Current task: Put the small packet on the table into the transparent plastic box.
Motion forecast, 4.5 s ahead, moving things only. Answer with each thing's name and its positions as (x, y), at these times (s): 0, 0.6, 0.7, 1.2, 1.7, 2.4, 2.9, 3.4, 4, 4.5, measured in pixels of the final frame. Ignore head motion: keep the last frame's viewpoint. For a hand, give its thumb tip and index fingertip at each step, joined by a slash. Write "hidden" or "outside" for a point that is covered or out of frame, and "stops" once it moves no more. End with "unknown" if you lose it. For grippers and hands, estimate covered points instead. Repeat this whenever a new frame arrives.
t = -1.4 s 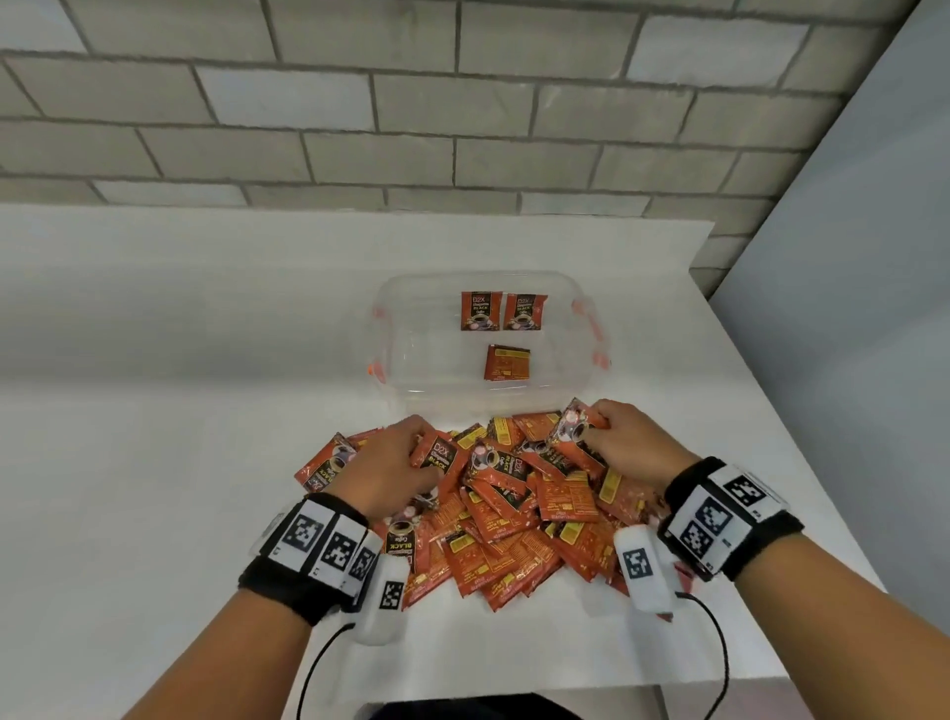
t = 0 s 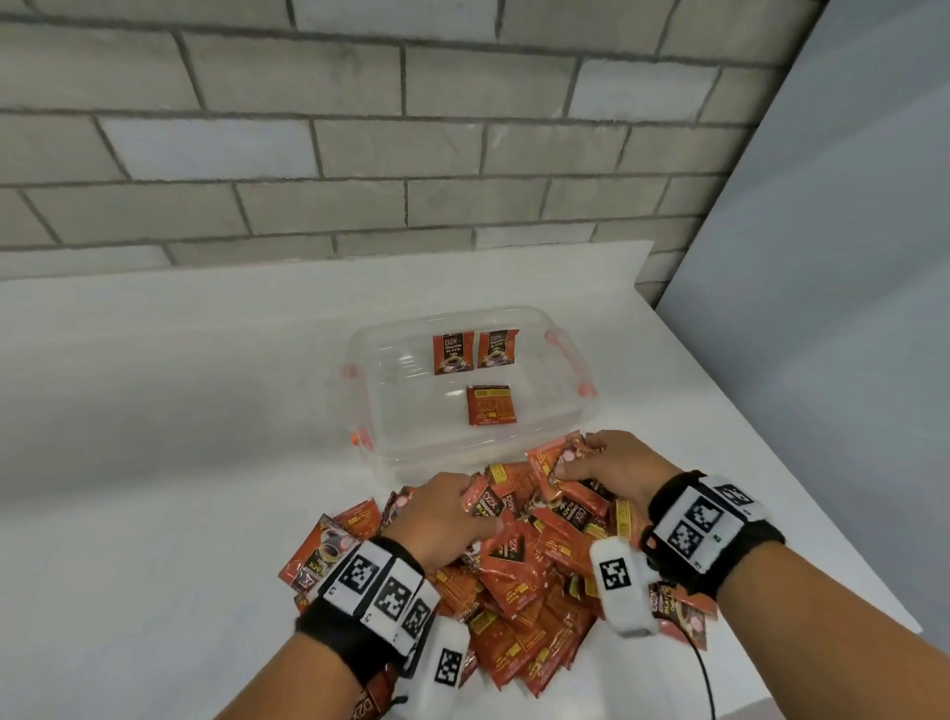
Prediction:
bunch of orange coffee packets: (482, 502) (465, 542) (466, 534) (469, 510) (442, 493) (398, 355) (443, 397) (405, 406) stops
bunch of orange coffee packets: (558, 459) (563, 492) (559, 492) (567, 490) (581, 521) (565, 391) (483, 404) (468, 412) stops
left hand: (505, 517)/(483, 488) (484, 568)/(456, 487) (486, 561)/(458, 486) (481, 545)/(472, 497) (461, 507)/(461, 480) (394, 355)/(392, 328) (434, 377)/(420, 373) (420, 346)/(427, 353) (327, 550)/(298, 524) (308, 544)/(294, 518)
right hand: (558, 478)/(572, 465) (555, 514)/(571, 473) (553, 515)/(565, 472) (558, 506)/(577, 460) (572, 535)/(596, 486) (568, 400)/(557, 373) (471, 403)/(499, 387) (481, 372)/(484, 367) (411, 510)/(426, 475) (412, 517)/(412, 490)

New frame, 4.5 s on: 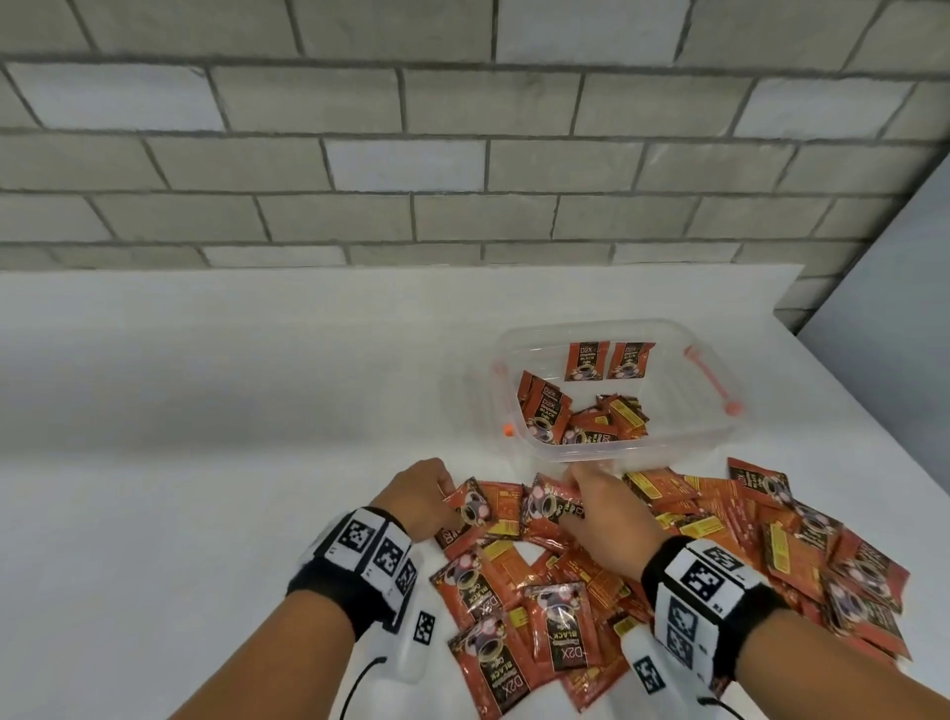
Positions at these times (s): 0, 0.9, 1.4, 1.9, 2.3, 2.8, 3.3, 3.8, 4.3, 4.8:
bunch of orange coffee packets: (466, 512) (472, 543) (488, 485) (492, 487) (473, 491) (483, 533) (470, 526) (458, 517) (440, 458) (559, 391)
bunch of orange coffee packets: (551, 508) (540, 511) (578, 599) (557, 595) (545, 612) (544, 608) (489, 631) (436, 713) (511, 568) (632, 393)
left hand: (459, 522)/(449, 495) (468, 586)/(462, 525) (485, 524)/(494, 450) (493, 523)/(481, 463) (476, 528)/(470, 476) (468, 579)/(510, 520) (457, 561)/(460, 509) (448, 555)/(451, 508) (442, 483)/(433, 452) (555, 396)/(548, 397)
right hand: (558, 512)/(557, 487) (544, 524)/(551, 492) (582, 639)/(557, 574) (565, 623)/(552, 563) (555, 639)/(540, 568) (538, 634)/(538, 587) (481, 634)/(495, 620) outside/(418, 651) (521, 579)/(518, 553) (640, 409)/(647, 386)

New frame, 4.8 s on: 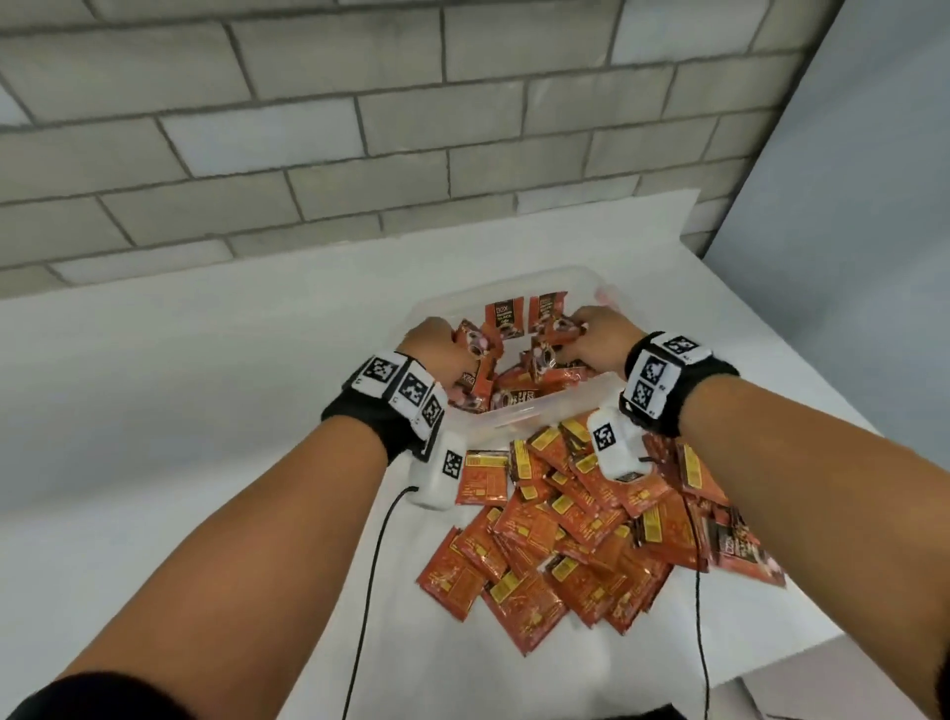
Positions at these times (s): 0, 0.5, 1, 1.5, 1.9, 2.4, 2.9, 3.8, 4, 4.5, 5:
bunch of orange coffee packets: (475, 356) (502, 370) (486, 371) (486, 371) (486, 371) (486, 371) (486, 371) (486, 371) (486, 371) hidden hidden
bunch of orange coffee packets: (548, 344) (546, 366) (546, 366) (546, 366) (546, 366) (546, 366) (546, 366) (546, 366) (546, 366) hidden hidden
bunch of orange coffee packets: hidden hidden hidden (619, 440) (636, 437) (671, 496) (666, 475) (691, 498) (646, 425) (497, 362) (482, 382)
bunch of orange coffee packets: hidden hidden (703, 467) (697, 466) (769, 420) (767, 513) (769, 511) (780, 511) (749, 438) (542, 326) (519, 351)
left hand: (471, 363)/(465, 365) (502, 344)/(474, 321) (619, 437)/(623, 425) (617, 461)/(597, 435) (647, 462)/(611, 409) (666, 534)/(645, 452) (665, 502)/(636, 433) (695, 527)/(686, 454) (647, 436)/(637, 398) (485, 365)/(483, 370) (486, 355)/(480, 331)
right hand: (555, 361)/(561, 335) (562, 319)/(566, 294) (714, 447)/(706, 417) (698, 492)/(689, 441) (766, 418)/(764, 398) (765, 539)/(746, 485) (765, 540)/(771, 492) (774, 522)/(769, 493) (767, 444)/(756, 432) (549, 328)/(548, 317) (569, 320)/(561, 309)

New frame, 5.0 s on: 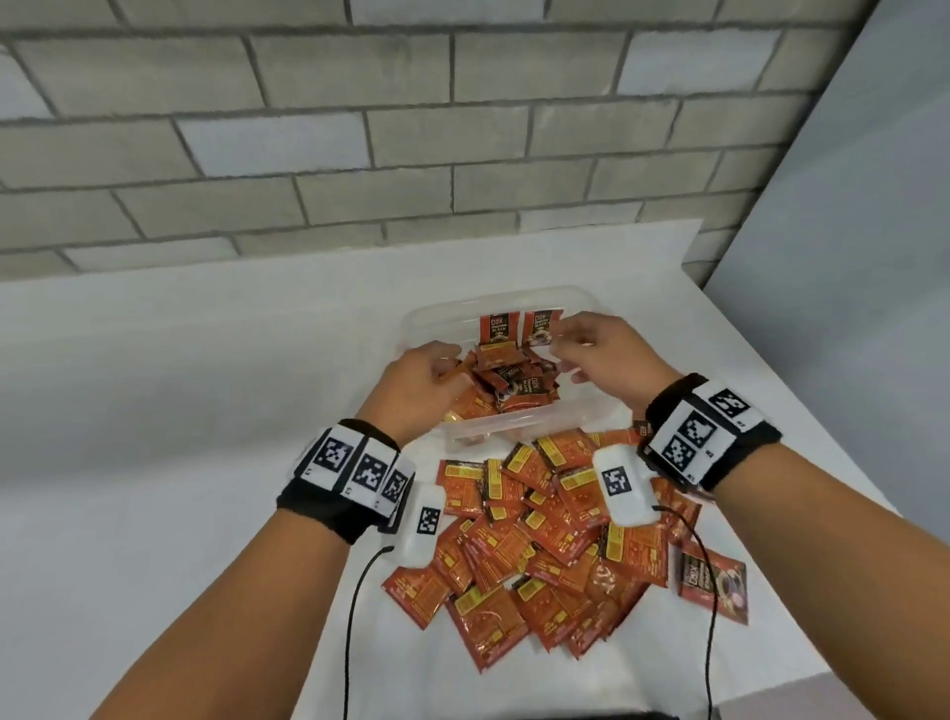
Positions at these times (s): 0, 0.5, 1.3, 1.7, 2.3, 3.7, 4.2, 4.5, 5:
bunch of orange coffee packets: hidden (461, 492) (511, 478) (472, 503) (510, 499) (484, 546) (500, 545) (502, 542) (469, 499)
bunch of orange coffee packets: hidden (561, 453) (563, 453) (625, 518) (599, 494) (572, 496) (557, 501) (559, 496) (591, 434)
left hand: (467, 372)/(465, 347) (468, 510)/(456, 496) (499, 477)/(487, 472) (465, 482)/(461, 472) (518, 505)/(496, 470) (490, 542)/(477, 517) (503, 550)/(486, 494) (504, 541)/(483, 484) (468, 482)/(469, 462)
right hand: (552, 344)/(547, 332) (567, 440)/(582, 444) (559, 455)/(567, 455) (621, 494)/(622, 490) (585, 528)/(612, 466) (570, 532)/(581, 464) (556, 532)/(569, 460) (557, 525)/(570, 460) (574, 450)/(578, 410)

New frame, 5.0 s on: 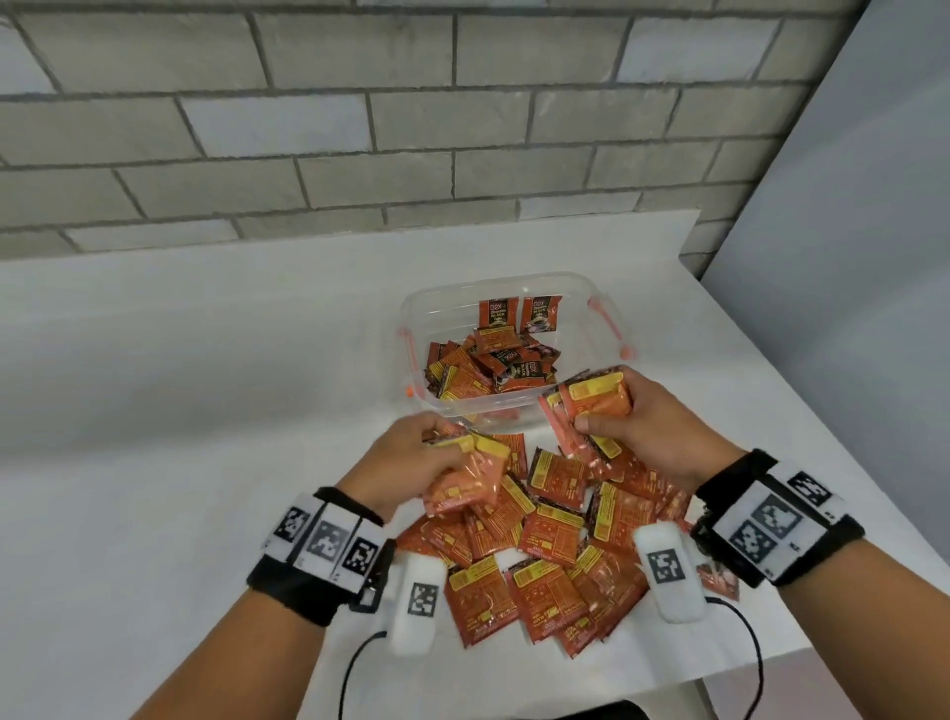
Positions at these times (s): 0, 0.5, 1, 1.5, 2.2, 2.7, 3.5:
bunch of orange coffee packets: (468, 471) (473, 371) (464, 376) stops
bunch of orange coffee packets: (588, 408) (521, 342) (521, 366) stops
bunch of orange coffee packets: hidden hidden (450, 465) (448, 467) (428, 468) (501, 505) (480, 519)
bunch of orange coffee packets: hidden hidden (499, 451) (494, 454) (548, 443) (551, 470) (542, 514)
left hand: (467, 456)/(468, 437) (463, 361)/(454, 356) (468, 325)/(454, 322) (450, 456)/(419, 447) (427, 468)/(425, 452) (500, 522)/(489, 483) (480, 532)/(475, 488)
right hand: (571, 425)/(575, 387) (500, 355)/(533, 321) (515, 337)/(531, 321) (508, 448)/(493, 430) (547, 441)/(539, 422) (554, 479)/(561, 444) (543, 527)/(542, 482)

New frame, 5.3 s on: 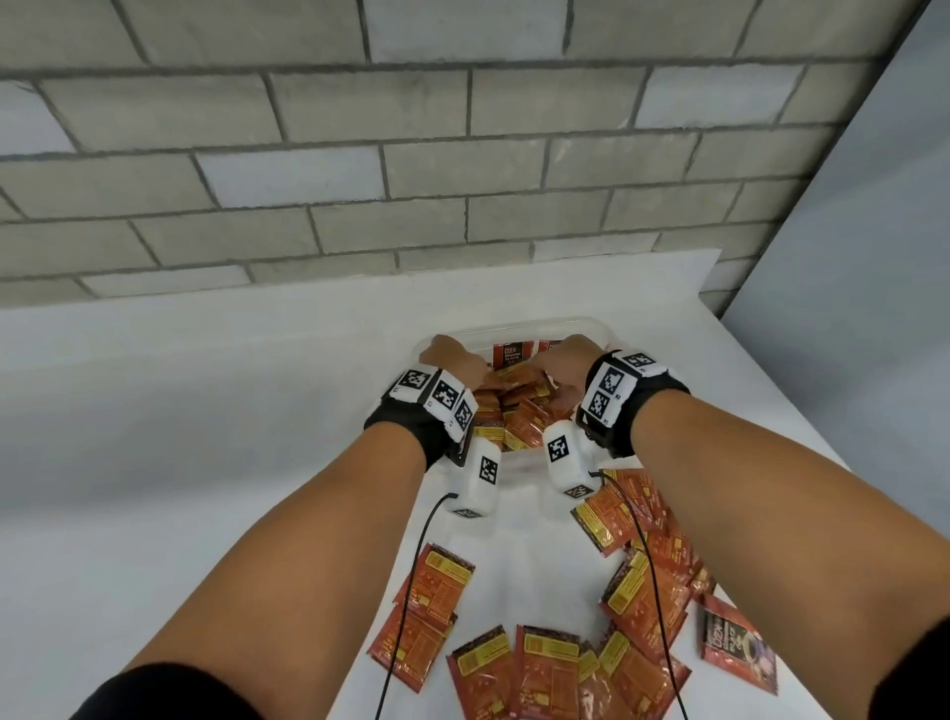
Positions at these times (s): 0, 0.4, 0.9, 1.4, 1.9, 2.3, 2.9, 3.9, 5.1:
bunch of orange coffee packets: (487, 405) (478, 423) (478, 423) (478, 423) (478, 423) (478, 423) (478, 423) (478, 423) hidden
bunch of orange coffee packets: (436, 582) (436, 582) (442, 582) (459, 579) (463, 548) (397, 615) (429, 608) (550, 640) (489, 395)
bunch of orange coffee packets: hidden hidden (608, 505) (582, 518) (615, 493) (595, 499) (665, 497) (646, 583) (543, 388)
left hand: (468, 366)/(461, 369) (455, 406)/(454, 405) (443, 629)/(414, 580) (485, 581)/(441, 539) (458, 543)/(457, 516) (395, 627)/(396, 564) (432, 628)/(428, 577) (544, 687)/(556, 604) (502, 398)/(480, 367)
right hand: (520, 374)/(535, 377) (548, 378)/(544, 369) (598, 522)/(621, 483) (590, 530)/(581, 491) (600, 519)/(611, 468) (588, 529)/(599, 473) (643, 522)/(653, 495) (648, 621)/(630, 558) (558, 374)/(556, 374)

